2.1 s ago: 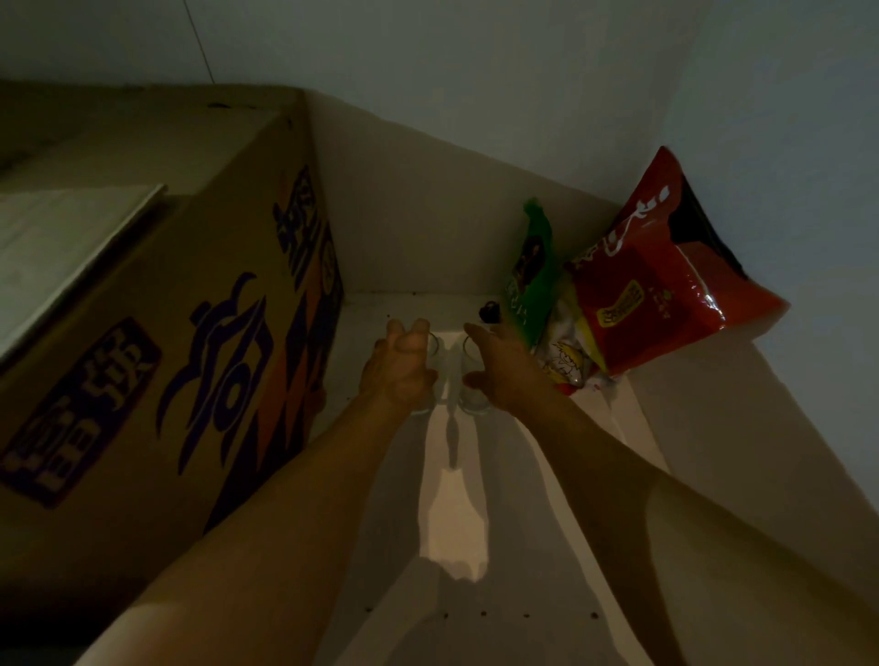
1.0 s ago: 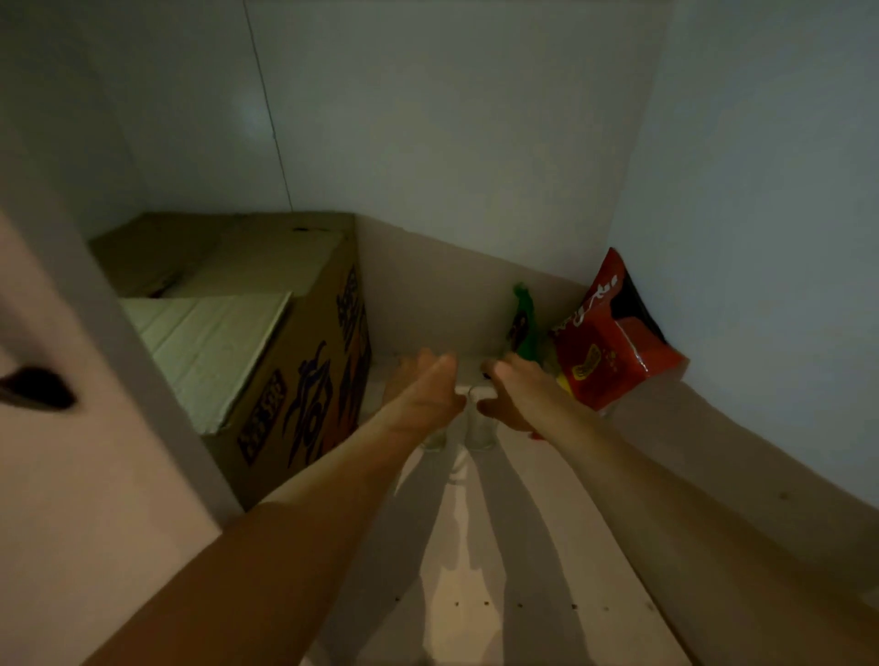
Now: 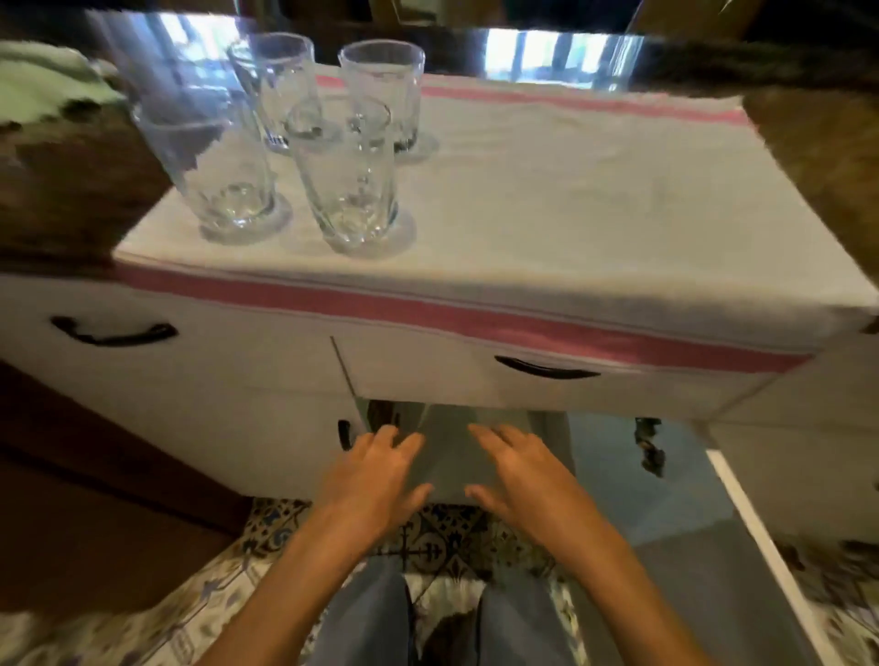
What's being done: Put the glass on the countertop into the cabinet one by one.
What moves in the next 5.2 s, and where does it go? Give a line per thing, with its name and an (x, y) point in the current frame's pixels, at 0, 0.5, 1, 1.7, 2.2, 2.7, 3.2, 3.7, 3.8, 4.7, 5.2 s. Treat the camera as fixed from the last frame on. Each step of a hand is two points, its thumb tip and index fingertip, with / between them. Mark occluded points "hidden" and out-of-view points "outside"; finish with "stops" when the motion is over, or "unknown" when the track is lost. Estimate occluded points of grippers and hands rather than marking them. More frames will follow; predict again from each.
clear glass mug: (279, 91) (279, 91) (279, 91) (283, 81) (277, 66) outside outside (441, 400) (419, 423) (431, 489) (441, 470)
clear glass mug: (385, 93) (385, 93) (385, 93) (369, 83) (367, 68) outside outside (575, 399) (535, 422) (487, 484) (470, 471)
left hand: (432, 480)/(421, 428) (353, 221)/(346, 117) outside (301, 96)/(320, 41) (303, 85)/(315, 34) outside (584, 113)/outside (466, 459)/(477, 320) (436, 473)/(453, 347) (441, 509)/(441, 462) (446, 487)/(448, 454)
right hand: (466, 484)/(471, 417) (395, 273)/(387, 144) outside (343, 104)/(345, 52) (350, 93)/(348, 48) outside (646, 122)/outside (549, 460)/(530, 321) (519, 477)/(509, 356) (485, 502)/(488, 476) (467, 485)/(467, 451)

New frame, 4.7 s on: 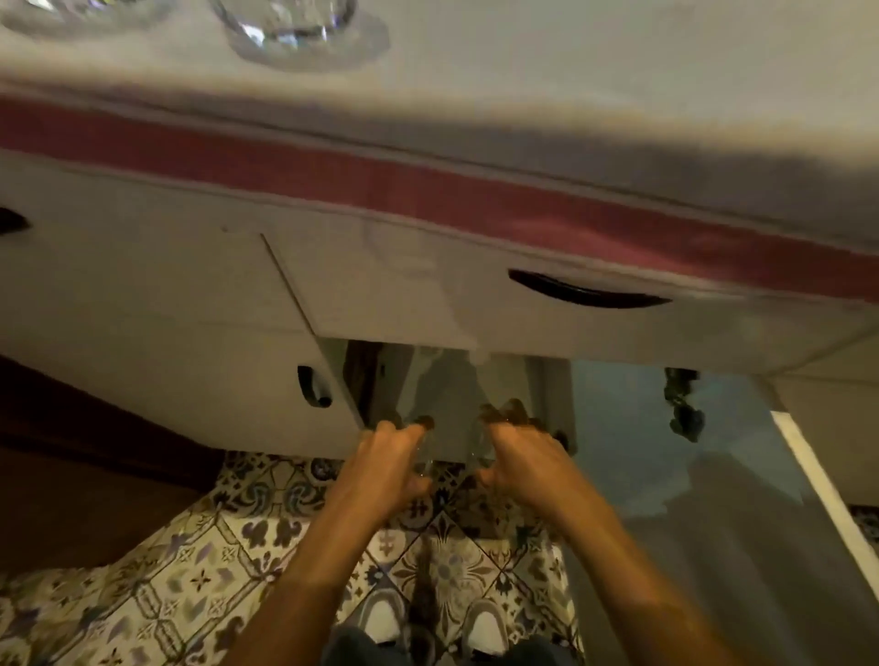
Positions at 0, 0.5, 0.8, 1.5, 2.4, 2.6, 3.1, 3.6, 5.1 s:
clear glass mug: (416, 450) (429, 424) (430, 401) (427, 373) stops
clear glass mug: (485, 446) (463, 423) (457, 402) (453, 374) (454, 374) (454, 374) (459, 379) stops
left hand: (427, 474)/(428, 419) (435, 444)/(438, 408) (430, 417)/(434, 387) (432, 387)/(431, 358) (436, 383)/(433, 354) (436, 383)/(433, 354) (437, 380)/(434, 351) (432, 406)/(429, 382) unknown
right hand: (481, 467)/(485, 436) (458, 442)/(459, 405) (449, 417)/(456, 384) (449, 389)/(453, 361) (448, 385)/(454, 359) (447, 385)/(454, 359) (443, 379)/(453, 354) (452, 412)/(456, 389) unknown

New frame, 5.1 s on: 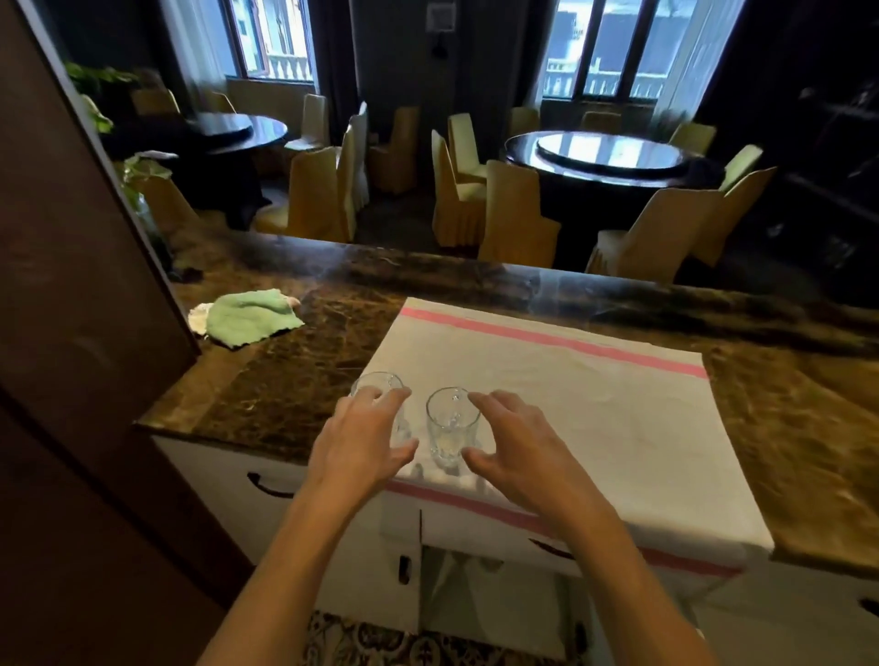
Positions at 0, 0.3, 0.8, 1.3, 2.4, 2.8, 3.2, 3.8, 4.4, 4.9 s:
clear glass mug: (380, 408) (380, 408) (381, 407) (385, 407) (473, 650) (476, 623) (468, 603) (463, 590) stops
clear glass mug: (452, 426) (452, 426) (443, 422) (451, 422) (524, 662) (514, 626) (499, 608) (489, 597) stops
left hand: (419, 431)/(408, 378) (405, 406)/(399, 349) (393, 425)/(400, 378) (402, 426)/(398, 381) outside/(477, 604) (489, 644)/(479, 604) (476, 623)/(471, 591) (468, 612)/(467, 577) (459, 609)/(460, 576) (460, 608)/(461, 574)
right hand: (453, 447)/(464, 384) (427, 415)/(434, 359) (423, 434)/(431, 391) (433, 442)/(442, 397) outside/(524, 628) (507, 640)/(509, 596) (497, 621)/(498, 596) (486, 613)/(488, 580) stops

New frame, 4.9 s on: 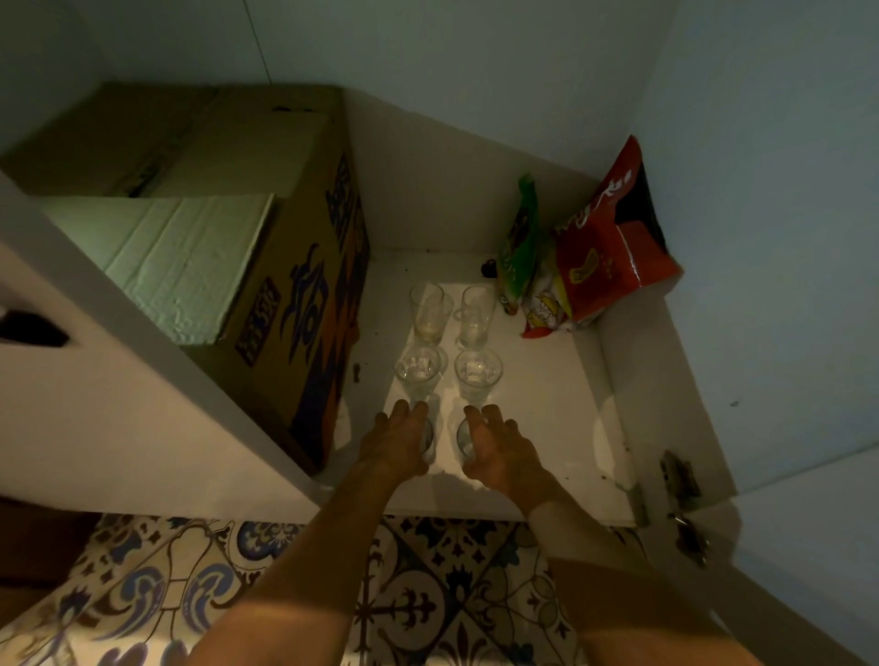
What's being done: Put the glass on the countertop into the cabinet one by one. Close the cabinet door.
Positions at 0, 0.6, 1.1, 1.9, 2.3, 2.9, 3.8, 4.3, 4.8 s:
white cabinet door: (810, 563) (810, 563) (810, 563) (810, 563) (810, 563) (810, 563) outside outside outside
left hand: (423, 470)/(421, 411) (435, 463)/(426, 397) (425, 443)/(411, 394) unknown
right hand: (464, 464)/(469, 405) (456, 458)/(473, 400) (486, 441)/(496, 400) unknown

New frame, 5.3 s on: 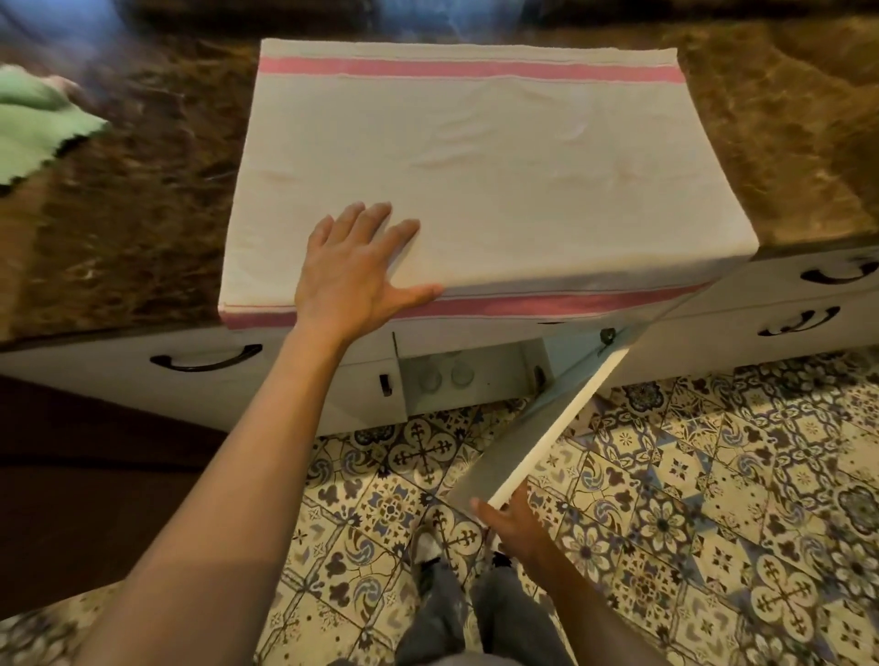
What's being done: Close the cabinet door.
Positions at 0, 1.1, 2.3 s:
white cabinet door: (543, 426) (483, 367) (520, 373)
right hand: (470, 506)/(501, 472) (412, 377)/(416, 381) (429, 383)/(435, 364)

